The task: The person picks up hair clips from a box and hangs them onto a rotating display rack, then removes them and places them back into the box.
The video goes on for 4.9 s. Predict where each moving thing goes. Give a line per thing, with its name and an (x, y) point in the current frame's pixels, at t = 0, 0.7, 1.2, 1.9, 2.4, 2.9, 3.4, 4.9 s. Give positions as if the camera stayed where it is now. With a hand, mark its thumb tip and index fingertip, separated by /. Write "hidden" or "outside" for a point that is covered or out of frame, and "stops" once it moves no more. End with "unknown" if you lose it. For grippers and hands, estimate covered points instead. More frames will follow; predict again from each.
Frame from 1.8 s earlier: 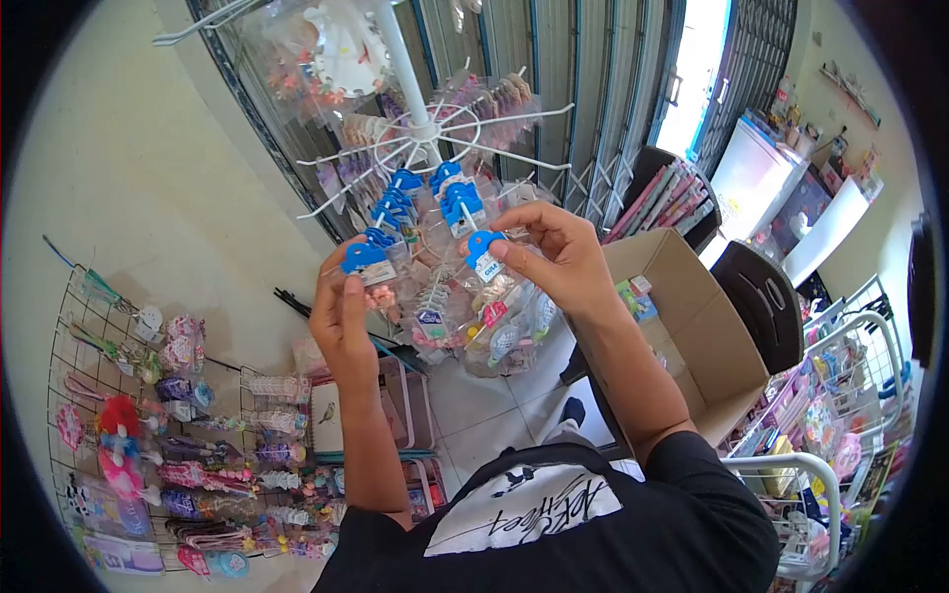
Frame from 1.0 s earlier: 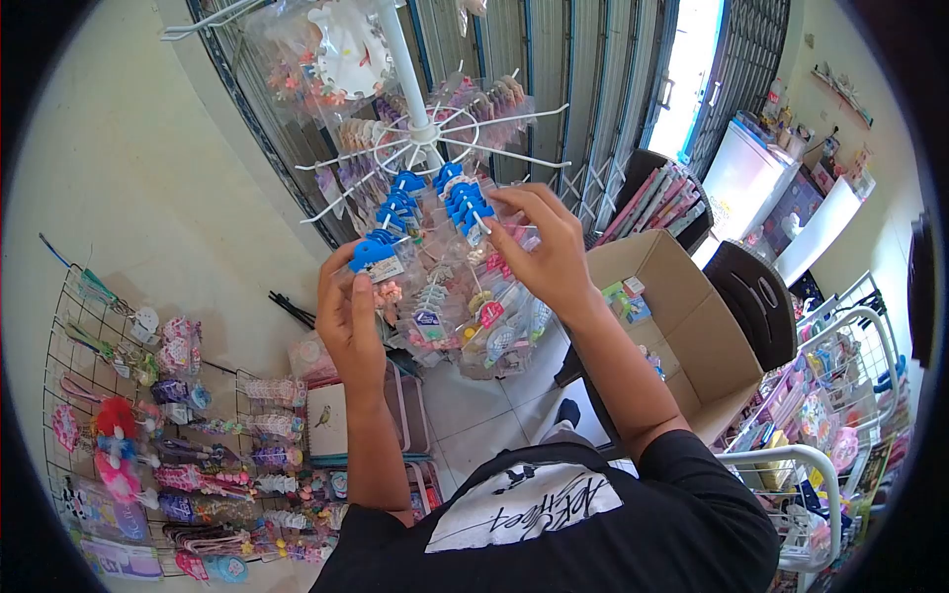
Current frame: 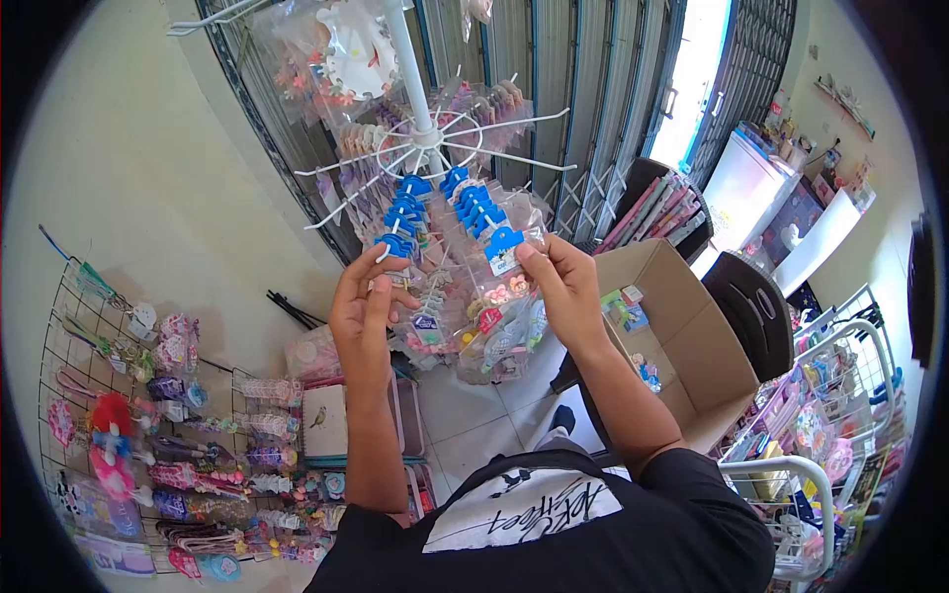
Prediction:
blue-topped hair clip packet: (506, 258) (490, 231) stops
blue-topped hair clip packet: hidden hidden hidden (605, 404) (625, 374) (607, 338) (586, 350) (479, 379)
blue-topped hair clip packet: hidden hidden hidden hidden hidden hidden (613, 401) (585, 278)
left hand: (380, 276)/(381, 246) (359, 265)/(359, 249) (627, 365)/(641, 336) (606, 367)/(622, 339) (616, 357)/(626, 332) (620, 333)/(619, 339) (596, 346)/(595, 353) (495, 380)/(483, 353)
right hand: (522, 251)/(516, 265) (530, 237)/(545, 239) (678, 321)/(674, 324) (613, 405)/(623, 408) (630, 375)/(629, 380) (618, 396)/(623, 398) (606, 410)/(622, 395) (594, 277)/(592, 259)

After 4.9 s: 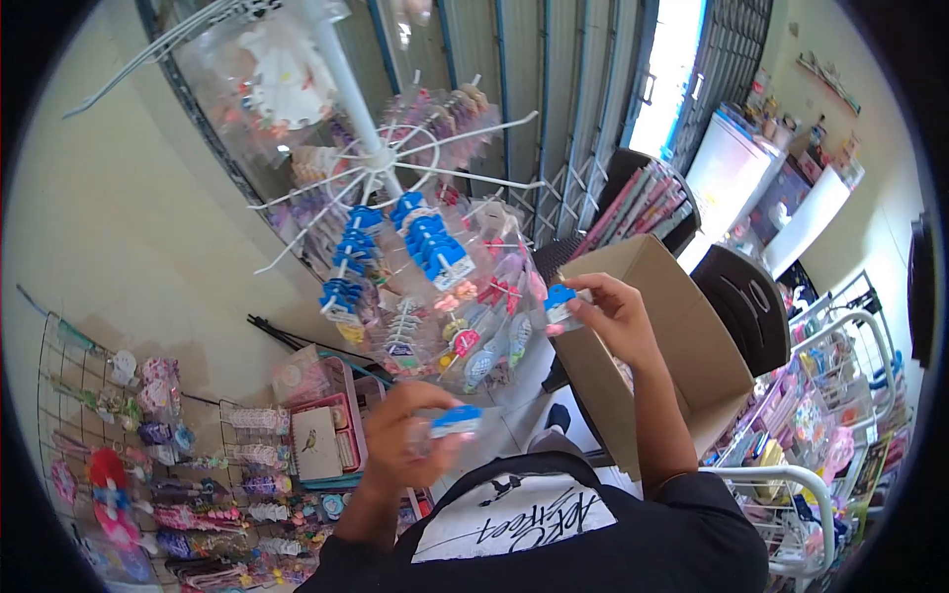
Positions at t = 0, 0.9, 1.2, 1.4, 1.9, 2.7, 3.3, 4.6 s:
blue-topped hair clip packet: (452, 427) (395, 384) (464, 335) (478, 292) (454, 286) (403, 312) hidden hidden
blue-topped hair clip packet: (562, 310) (447, 281) (447, 281) hidden hidden hidden hidden hidden
polka-dot hair clip packet: hidden hidden hidden hidden hidden hidden (595, 386) (550, 370)
left hand: (465, 435)/(450, 409) (384, 398)/(370, 376) (437, 388)/(430, 363) (353, 344)/(339, 312) (322, 314)/(320, 305) (270, 359)/(265, 340) (584, 376)/(590, 363) (612, 332)/(614, 336)
right hand: (572, 305)/(569, 285) (488, 341)/(487, 309) (471, 344)/(466, 347) (495, 289)/(490, 307) (470, 286)/(480, 276) (618, 270)/(616, 279) (609, 376)/(612, 372) (622, 303)/(611, 303)

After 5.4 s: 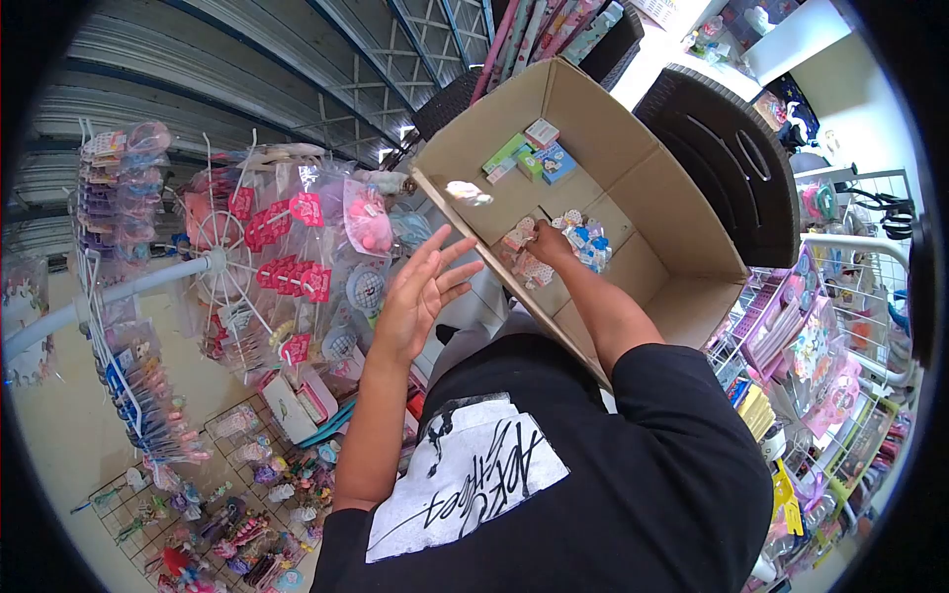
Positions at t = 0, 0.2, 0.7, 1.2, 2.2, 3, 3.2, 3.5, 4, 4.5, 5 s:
white rotating display rack: (89, 307) (89, 307) (89, 307) (89, 307) (89, 307) (89, 307) (89, 307) (89, 307) (72, 340) (65, 373) (73, 340)
polka-dot hair clip packet: (469, 193) (504, 172) stops
polka-dot hair clip packet: hidden hidden (500, 226) (435, 252) (408, 286) (406, 296) (392, 302) (334, 447) (206, 470) (207, 473) (245, 486)
polka-dot hair clip packet: hidden hidden hidden hidden hidden (515, 192) (492, 173) (391, 230) (62, 374) (73, 352) (75, 334)
left hand: (431, 252)/(454, 233) (429, 267)/(453, 254) (457, 255)/(454, 236) (433, 254)/(455, 253) (393, 291)/(425, 280) (389, 304)/(424, 293) (374, 312)/(412, 299) (309, 463)/(323, 443) (194, 499)/(198, 483) (195, 502)/(196, 483) (230, 514)/(226, 489)
right hand: (525, 246)/(535, 231) (525, 238)/(535, 225) (509, 208)/(508, 213) (510, 233)/(519, 226) (501, 248)/(521, 227) (536, 176)/(522, 176) (516, 165)/(506, 165) (436, 201)/(429, 190) (114, 214)/(127, 224) (128, 198)/(140, 221) (129, 264)/(139, 226)

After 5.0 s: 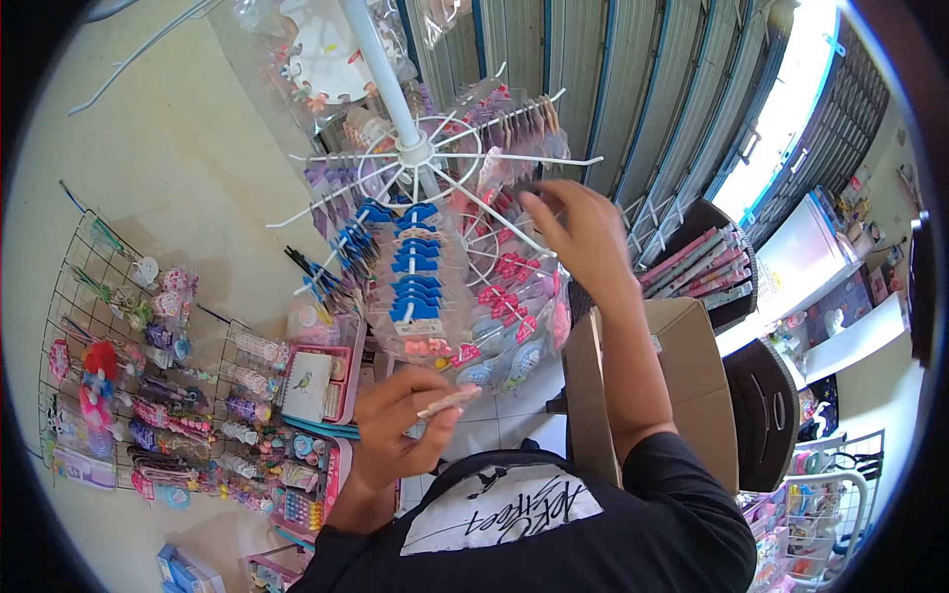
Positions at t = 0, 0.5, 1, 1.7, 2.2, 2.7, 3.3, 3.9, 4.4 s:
white rotating display rack: (415, 151) (424, 149) (422, 148) (415, 147) (424, 149) (421, 151) (424, 151) (424, 152) (393, 150)
polka-dot hair clip packet: (448, 402) (518, 363) (566, 261) (473, 212) (450, 209) (441, 215) (441, 222) (471, 205) (496, 191)
small clear hair clip packet: hidden hidden hidden hidden hidden hidden (448, 262) (458, 319) (633, 362)
left hand: (460, 408)/(461, 388) (516, 379)/(514, 366) (421, 327)/(421, 305) (398, 328)/(398, 311) (358, 325)/(360, 307) (331, 321)/(335, 304) (331, 320)/(338, 306) (320, 319)/(324, 304) (301, 312)/(299, 296)
right hand: (534, 201)/(545, 192) (546, 357)/(547, 348) (592, 248)/(579, 257) (498, 207)/(501, 207) (553, 252)/(554, 245) (471, 228)/(449, 235) (461, 257)/(443, 252) (488, 315)/(461, 318) (655, 363)/(645, 359)

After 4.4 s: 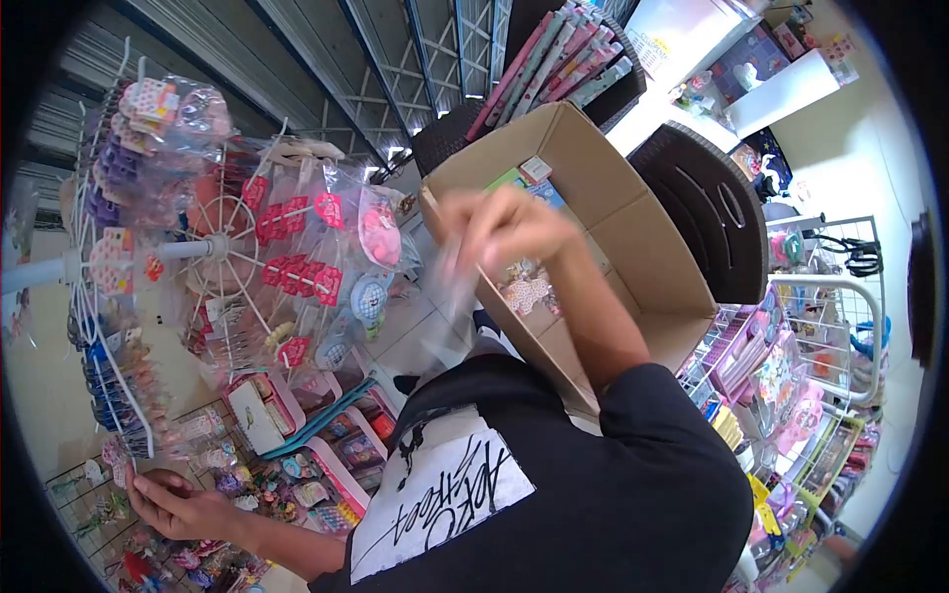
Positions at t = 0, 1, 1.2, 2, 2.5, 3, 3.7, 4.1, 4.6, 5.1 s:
polka-dot hair clip packet: hidden hidden (518, 259) (565, 196) (409, 268) (170, 440) (114, 316) stops
left hand: (134, 479)/(126, 462) (131, 479)/(131, 471) (130, 482)/(128, 472) (134, 479)/(127, 463) (154, 460)/(139, 446) (159, 460)/(145, 453) (157, 463)/(144, 459) (331, 514)/(321, 516) (500, 340)/(518, 298) (504, 338)/(518, 299)
right hand: (486, 273)/(468, 271) (519, 258)/(525, 254) (519, 264)/(522, 253) (576, 201)/(580, 195) (435, 238)/(420, 233) (185, 418)/(182, 384) (133, 315)/(134, 277) (509, 189)/(509, 190) (558, 304)/(574, 289) (559, 282)/(566, 284)

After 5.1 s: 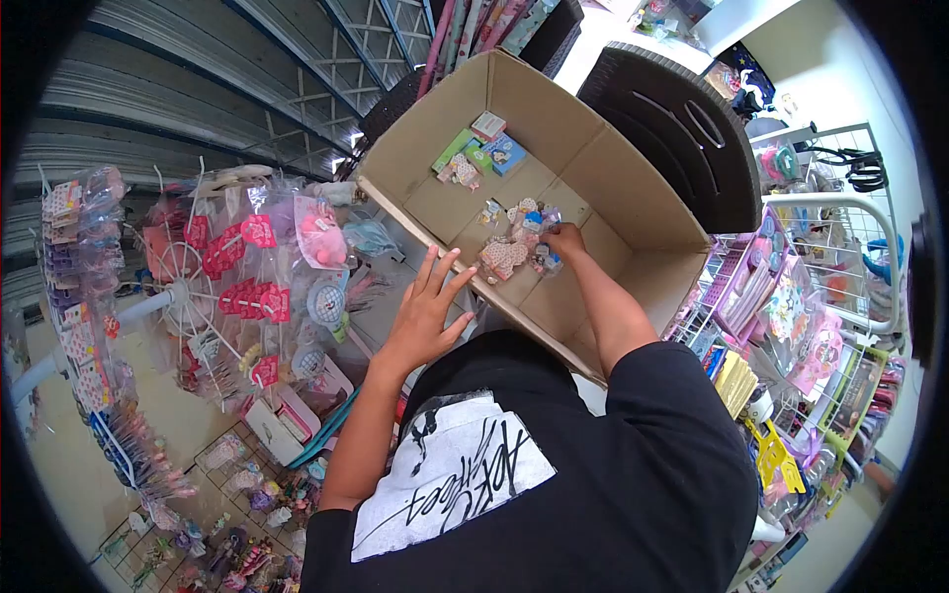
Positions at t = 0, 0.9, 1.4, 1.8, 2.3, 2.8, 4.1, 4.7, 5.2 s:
white rotating display rack: (62, 356) (62, 356) (62, 356) (60, 404) (70, 464) hidden (62, 406) (62, 353) (62, 353)
blue-topped hair clip packet: (550, 225) (377, 288) (235, 535) (172, 525) (162, 505) (167, 550) hidden hidden hidden
blue-topped hair clip packet: hidden (332, 285) (239, 533) (153, 513) (154, 508) (209, 547) (149, 491) stops
left hand: (468, 315)/(473, 272) (350, 283)/(361, 281) (233, 541)/(240, 529) (153, 528)/(131, 513) (154, 522)/(134, 506) (216, 556)/(218, 546) (136, 498)/(131, 494) (193, 567)/(188, 575) (424, 403)/(424, 368)
right hand: (537, 237)/(546, 238) (379, 279)/(367, 254) (226, 527)/(204, 507) (171, 526)/(153, 513) (164, 505)/(149, 497) (216, 568)/(208, 561) (158, 506)/(158, 495) (180, 569)/(145, 562) (547, 211)/(549, 211)

